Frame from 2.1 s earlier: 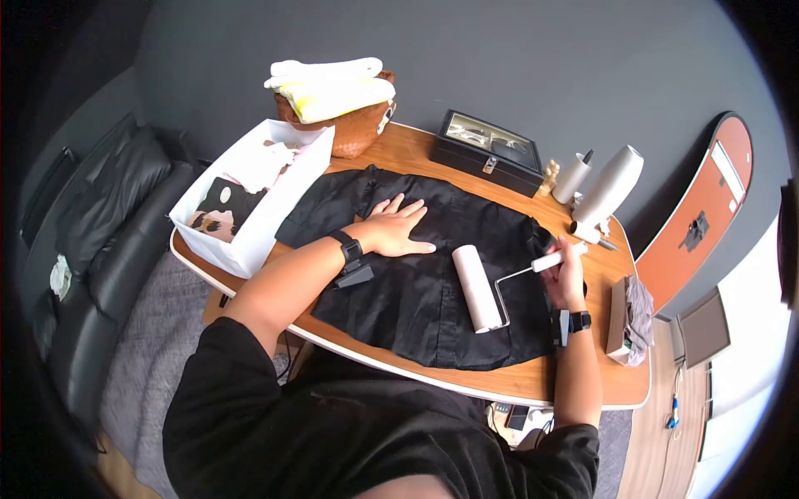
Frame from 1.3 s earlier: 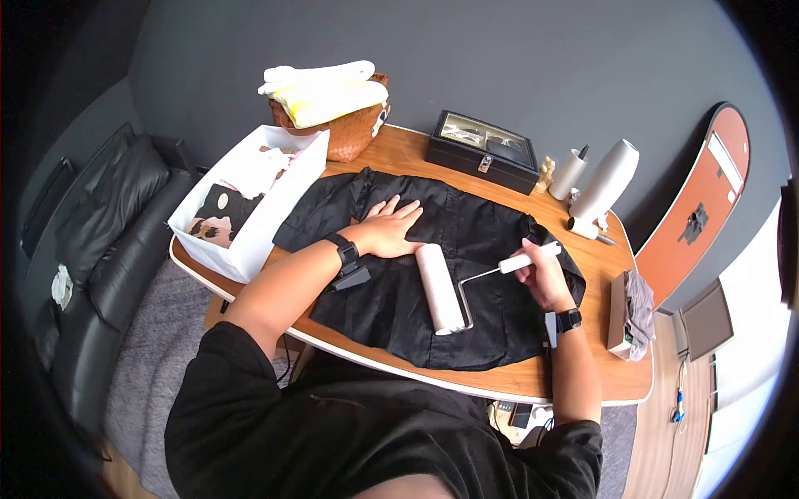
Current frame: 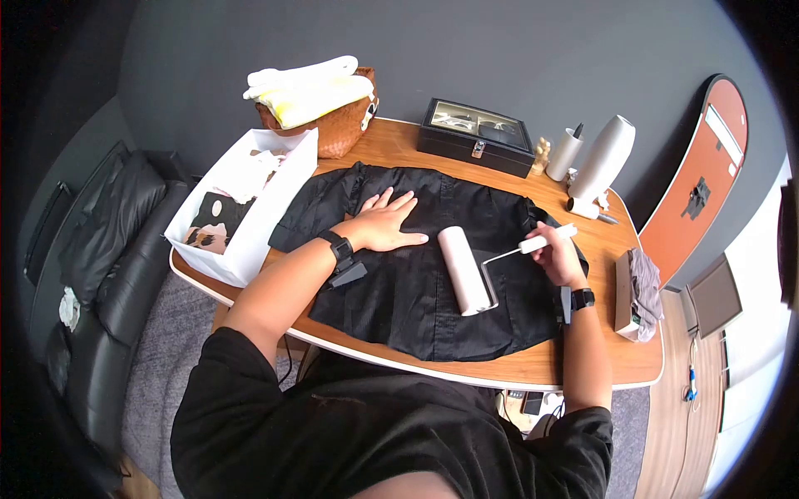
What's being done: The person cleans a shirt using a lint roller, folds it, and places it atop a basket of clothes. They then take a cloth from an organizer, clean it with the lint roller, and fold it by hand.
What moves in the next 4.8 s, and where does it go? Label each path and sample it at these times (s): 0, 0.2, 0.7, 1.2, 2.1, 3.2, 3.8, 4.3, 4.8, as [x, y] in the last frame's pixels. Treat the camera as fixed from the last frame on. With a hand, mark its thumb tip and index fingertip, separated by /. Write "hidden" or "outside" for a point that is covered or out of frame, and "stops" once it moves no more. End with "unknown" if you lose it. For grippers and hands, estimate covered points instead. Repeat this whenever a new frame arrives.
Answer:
white lint roller: [464, 269] [496, 265] [464, 268] [509, 261] [513, 259] [497, 261] [471, 260] [508, 256] [463, 260]
right hand: [541, 223]/[530, 237] [561, 223]/[552, 234] [540, 228]/[533, 245] [571, 227]/[564, 237] [572, 225]/[568, 235] [566, 216]/[556, 229] [538, 225]/[530, 243] [569, 222]/[562, 238] [534, 225]/[532, 248]

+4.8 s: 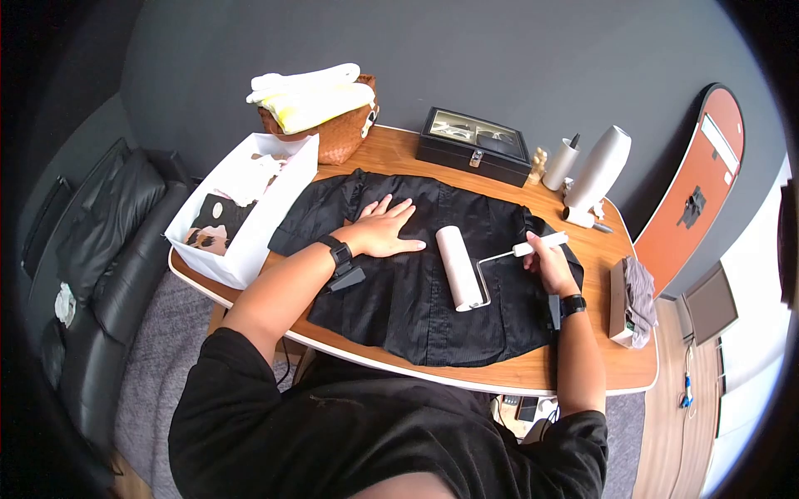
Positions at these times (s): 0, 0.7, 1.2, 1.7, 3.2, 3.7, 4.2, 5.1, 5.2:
white lint roller: [459, 267] [497, 263] [485, 264] [483, 262] [491, 259] [484, 256] [454, 255] [467, 254] [477, 255]
right hand: [530, 233]/[528, 256] [562, 228]/[555, 239] [552, 228]/[543, 239] [549, 226]/[546, 238] [564, 226]/[558, 235] [558, 223]/[552, 236] [535, 231]/[523, 239] [543, 233]/[534, 235] [551, 232]/[546, 235]

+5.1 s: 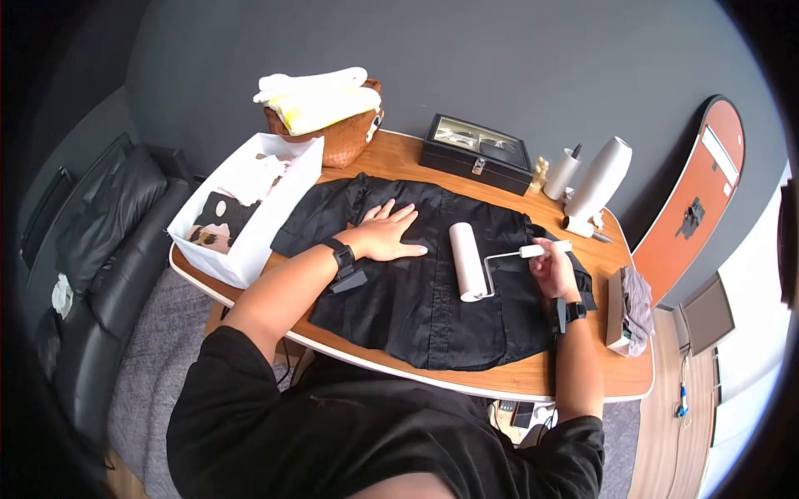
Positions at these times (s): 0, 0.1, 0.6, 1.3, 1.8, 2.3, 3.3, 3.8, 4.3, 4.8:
white lint roller: [468, 261] [478, 261] [437, 261] [475, 263] [442, 259] [471, 262] [397, 233] [370, 273] [427, 273] [338, 225]
right hand: [543, 241]/[535, 243] [551, 240]/[546, 244] [521, 241]/[518, 253] [550, 235]/[543, 243] [522, 241]/[514, 248] [549, 231]/[540, 242] [480, 273]/[472, 268] stops

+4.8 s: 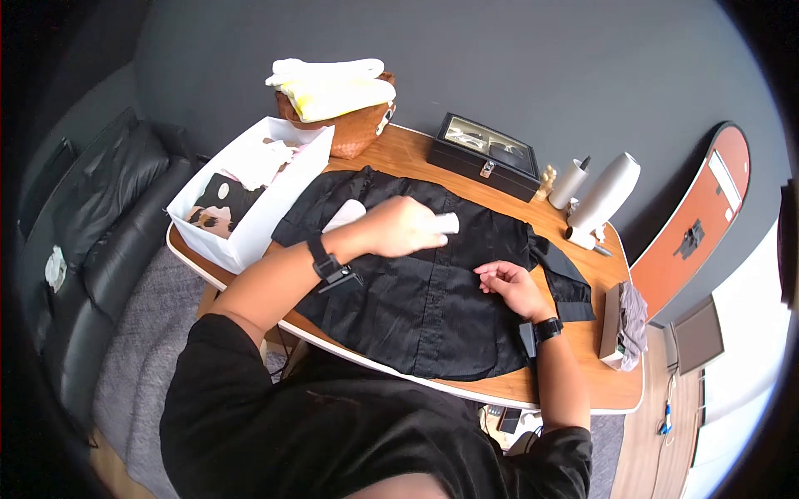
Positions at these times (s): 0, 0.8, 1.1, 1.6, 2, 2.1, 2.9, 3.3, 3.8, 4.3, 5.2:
white lint roller: [345, 217] [415, 283] [385, 259] [397, 273] [444, 312] [420, 291] [428, 317] [450, 358] [452, 365] [451, 366] [501, 277]
left hand: [440, 242]/[433, 231] [426, 181]/[401, 202] [416, 170]/[392, 187] [434, 185]/[407, 204] [445, 203]/[420, 225] [438, 191]/[411, 210] [441, 198]/[418, 228] [461, 242]/[445, 275] [464, 254]/[441, 278] [463, 271]/[445, 278] [427, 275]/[428, 227]
right hand: [485, 277]/[477, 272] [485, 278]/[477, 272] [486, 278]/[479, 273] [486, 278]/[478, 273] [485, 278]/[477, 273] [486, 278]/[478, 273] [485, 278]/[477, 273] [485, 278]/[477, 273] [456, 301]/[449, 303] [445, 321]/[440, 318] [535, 248]/[539, 259]

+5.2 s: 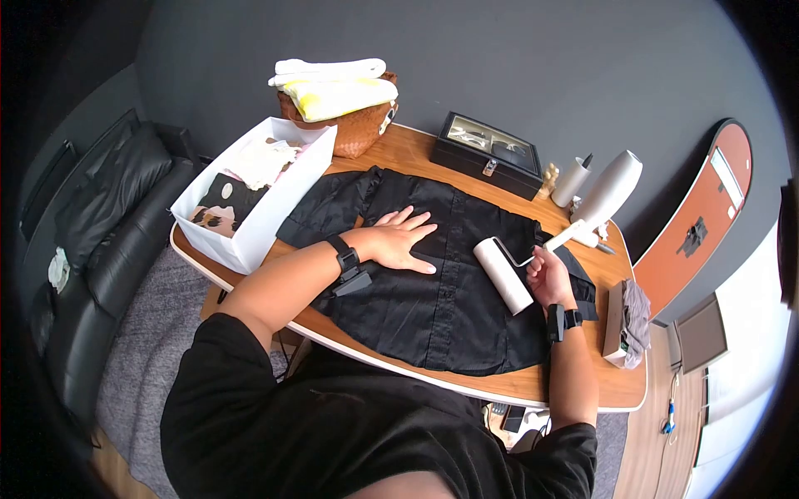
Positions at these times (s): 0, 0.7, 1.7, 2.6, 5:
right hand: [538, 246]/[542, 256] [547, 246]/[547, 252] [546, 248]/[548, 255] [526, 255]/[521, 266] [534, 247]/[531, 258]

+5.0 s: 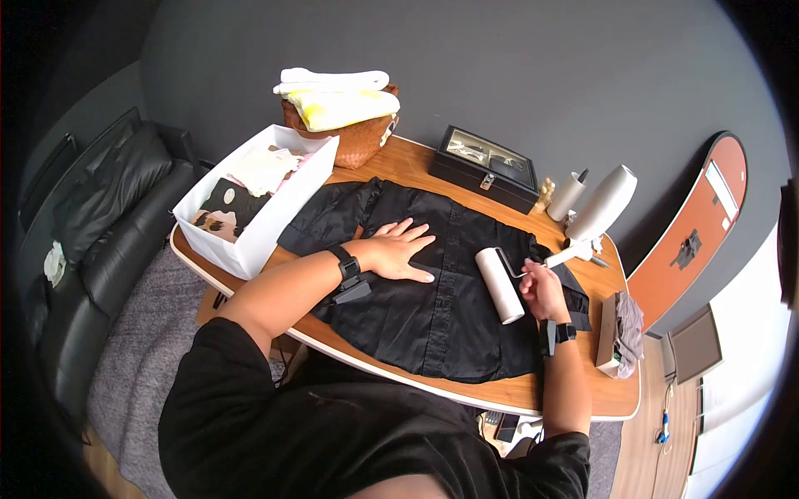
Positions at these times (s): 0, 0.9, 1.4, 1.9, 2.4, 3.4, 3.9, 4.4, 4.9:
white lint roller: [501, 284] [517, 279] [492, 284] [493, 284] [511, 283] [517, 282] [473, 280] [529, 283] [486, 280]
right hand: [529, 260]/[526, 270] [549, 254]/[541, 267] [523, 259]/[516, 277] [513, 261]/[506, 280] [549, 256]/[547, 269] [555, 259]/[555, 269] [515, 260]/[512, 271] [563, 260]/[565, 271] [517, 262]/[513, 271]

